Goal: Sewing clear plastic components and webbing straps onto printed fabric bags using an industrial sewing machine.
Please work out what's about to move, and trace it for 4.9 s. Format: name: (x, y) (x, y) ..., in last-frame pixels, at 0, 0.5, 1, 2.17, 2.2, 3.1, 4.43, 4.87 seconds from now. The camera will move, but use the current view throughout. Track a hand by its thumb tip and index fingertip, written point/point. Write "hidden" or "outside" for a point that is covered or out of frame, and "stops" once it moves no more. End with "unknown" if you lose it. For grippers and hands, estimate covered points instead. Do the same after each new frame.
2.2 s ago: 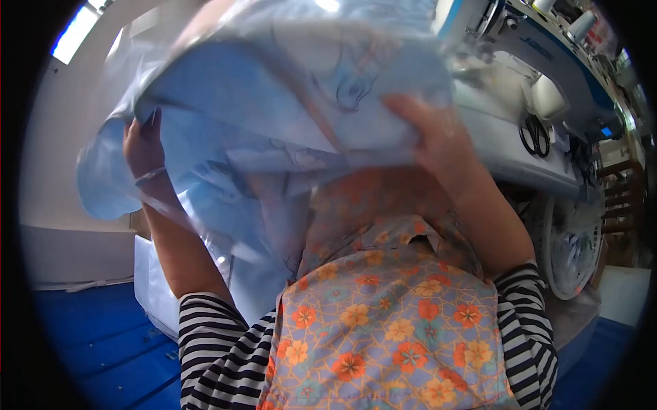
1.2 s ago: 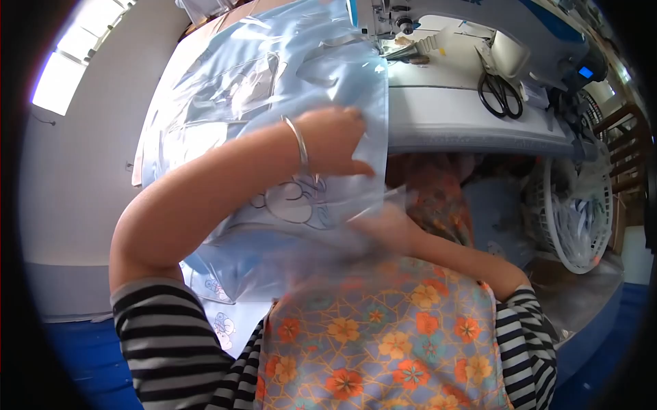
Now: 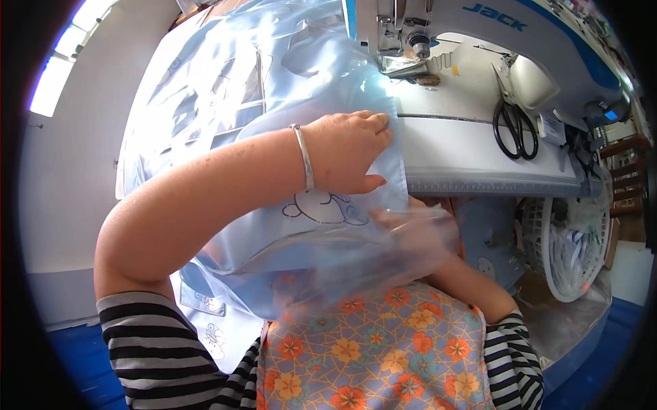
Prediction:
light blue printed fabric bag with clear plastic: (277, 123) (273, 131) (272, 145) (280, 132) (279, 132) (283, 112) (259, 170) (283, 173)
left hand: (375, 177)/(383, 131) (363, 225)/(369, 170) (359, 188)/(367, 172) (366, 164)/(383, 131) (365, 161)/(382, 134) (369, 140)/(389, 107) (188, 162)/(195, 122) (306, 58)/(312, 51)
right hand: (369, 221)/(368, 209) (368, 214)/(350, 203) (349, 232)/(337, 220) (374, 225)/(361, 214) (372, 224)/(359, 211) (374, 209)/(358, 196) (358, 182)/(349, 163) (278, 237)/(263, 212)

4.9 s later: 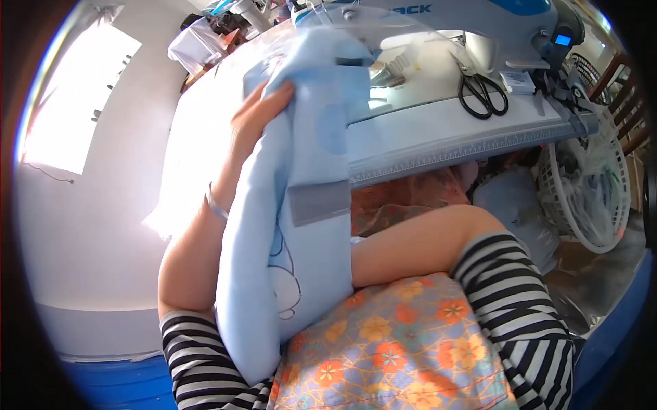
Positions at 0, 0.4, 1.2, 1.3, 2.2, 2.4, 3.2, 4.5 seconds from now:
light blue printed fabric bag with clear plastic: (293, 169) (282, 182) (286, 183) (286, 189) (299, 204) (305, 206) (301, 187) (300, 175)
left hand: (282, 85)/(289, 81) (318, 245)/(300, 232) (216, 195)/(225, 195) (231, 164)/(248, 152) (363, 132)/(360, 111) (364, 137)/(363, 112) (350, 116)/(356, 101) (353, 117)/(363, 101)
right hand: (302, 232)/(287, 214) (371, 222)/(341, 189) (379, 204)/(359, 204) (382, 175)/(360, 174) (398, 204)/(387, 184) (397, 192)/(395, 173) (391, 141)/(380, 117) (376, 158)/(359, 144)

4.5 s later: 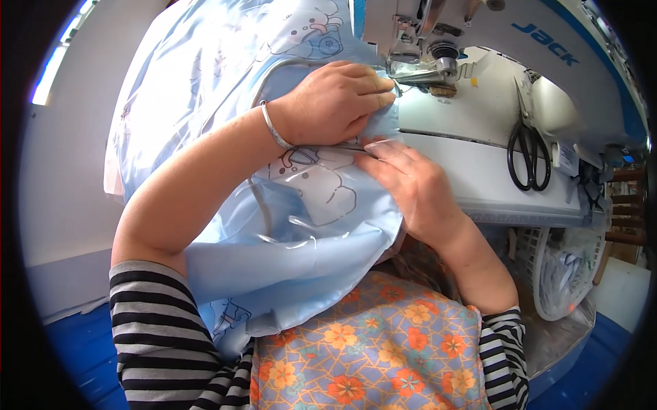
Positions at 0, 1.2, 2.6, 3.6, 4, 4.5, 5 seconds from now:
light blue printed fabric bag with clear plastic: (272, 179) (269, 166) (241, 158) (242, 134) (244, 129) (245, 132) (240, 129)
black-handled scissors: (527, 143) (527, 143) (526, 141) (425, 161) (422, 161) (416, 160) (409, 155)
left hand: (367, 112)/(390, 96) (373, 116)/(393, 95) (382, 173)/(386, 133) (370, 134)/(373, 126) (367, 132)/(369, 124) (366, 130)/(369, 122) (365, 127)/(367, 121)
right hand: (383, 187)/(366, 158) (397, 164)/(374, 143) (528, 163)/(535, 146) (410, 150)/(407, 158) (394, 139)/(402, 157) (389, 142)/(392, 158) (380, 138)/(397, 157)

